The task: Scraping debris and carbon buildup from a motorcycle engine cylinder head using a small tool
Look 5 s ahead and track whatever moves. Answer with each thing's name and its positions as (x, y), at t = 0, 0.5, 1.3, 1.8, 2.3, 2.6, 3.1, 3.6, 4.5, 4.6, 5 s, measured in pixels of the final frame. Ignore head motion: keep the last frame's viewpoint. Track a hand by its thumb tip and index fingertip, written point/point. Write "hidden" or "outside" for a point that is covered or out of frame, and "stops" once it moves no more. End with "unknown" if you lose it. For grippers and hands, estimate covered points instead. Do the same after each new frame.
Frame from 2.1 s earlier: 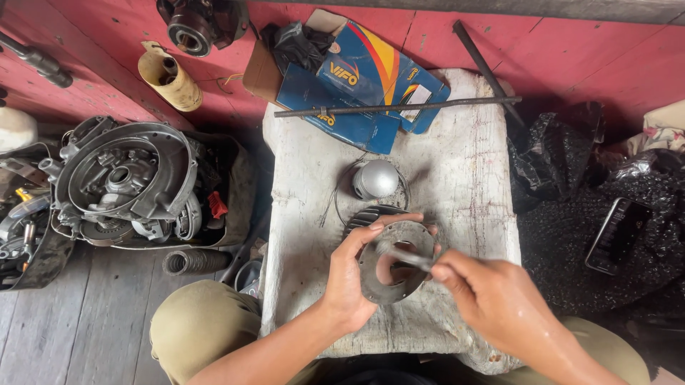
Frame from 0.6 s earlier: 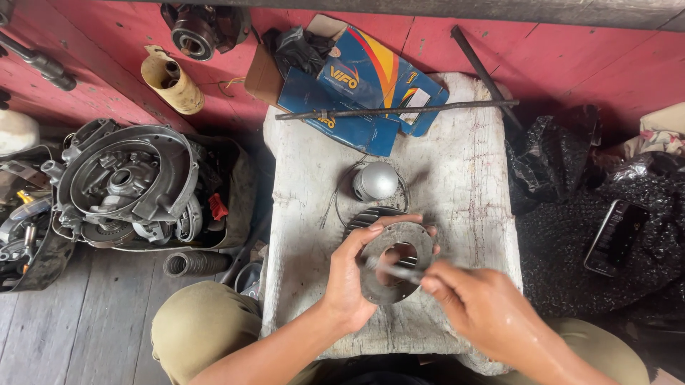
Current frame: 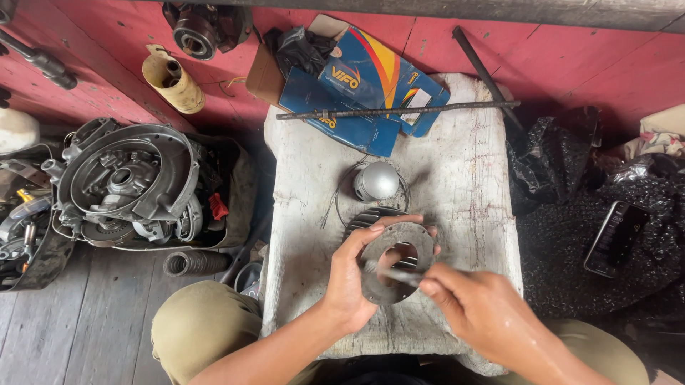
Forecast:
metal spoon-handle scraper: (405, 275) (408, 264) (410, 262) (400, 280) (415, 258) (412, 261) (401, 276) (407, 266) (409, 264) (400, 276) (401, 275)

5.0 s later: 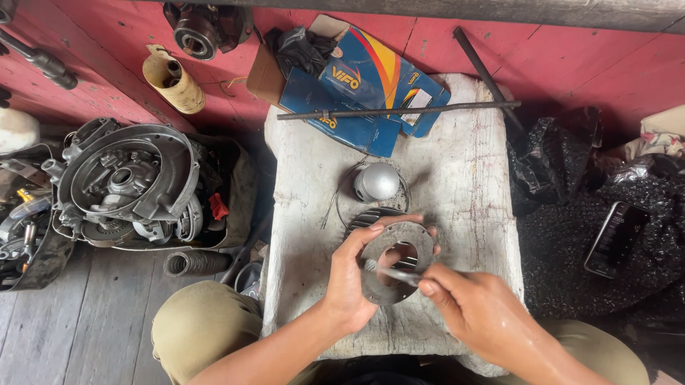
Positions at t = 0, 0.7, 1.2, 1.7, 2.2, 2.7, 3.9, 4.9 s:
metal spoon-handle scraper: (401, 275) (405, 271) (412, 261) (402, 274) (417, 255) (406, 271) (400, 277) (403, 275)
right hand: (425, 289)/(436, 293) (430, 284)/(439, 291) (434, 279)/(440, 283) (430, 286)/(437, 288) (439, 275)/(444, 278) (431, 284)/(439, 289) stops

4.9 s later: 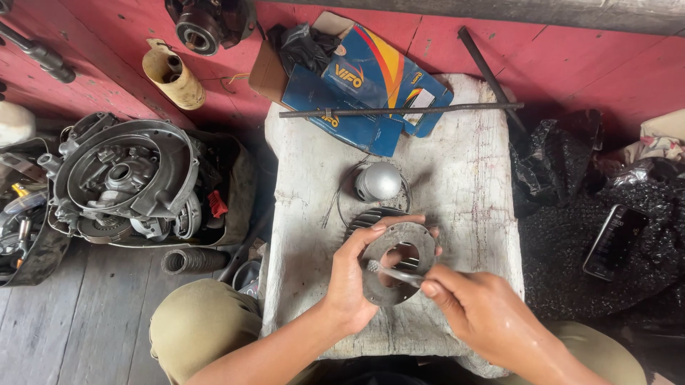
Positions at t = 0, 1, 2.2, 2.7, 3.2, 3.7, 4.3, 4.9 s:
metal spoon-handle scraper: (404, 276) (410, 268) (406, 275) (410, 265) (417, 258) (401, 280) (401, 281) (413, 265)

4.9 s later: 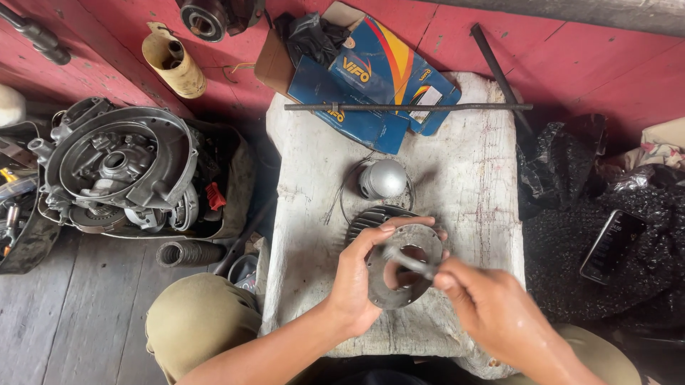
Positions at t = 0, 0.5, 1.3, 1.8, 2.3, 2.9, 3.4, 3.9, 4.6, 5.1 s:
metal spoon-handle scraper: (416, 265) (424, 257) (407, 283) (421, 259) (415, 271) (404, 284) (426, 255) (404, 280) (412, 270) (415, 265)
right hand: (442, 280)/(444, 292) (444, 282)/(448, 287) (435, 292)/(439, 295) (445, 281)/(448, 283) (439, 286)/(443, 290) (431, 294)/(436, 299) (446, 278)/(449, 284) (429, 290)/(435, 295) (436, 285)/(442, 292) (439, 284)/(446, 290)

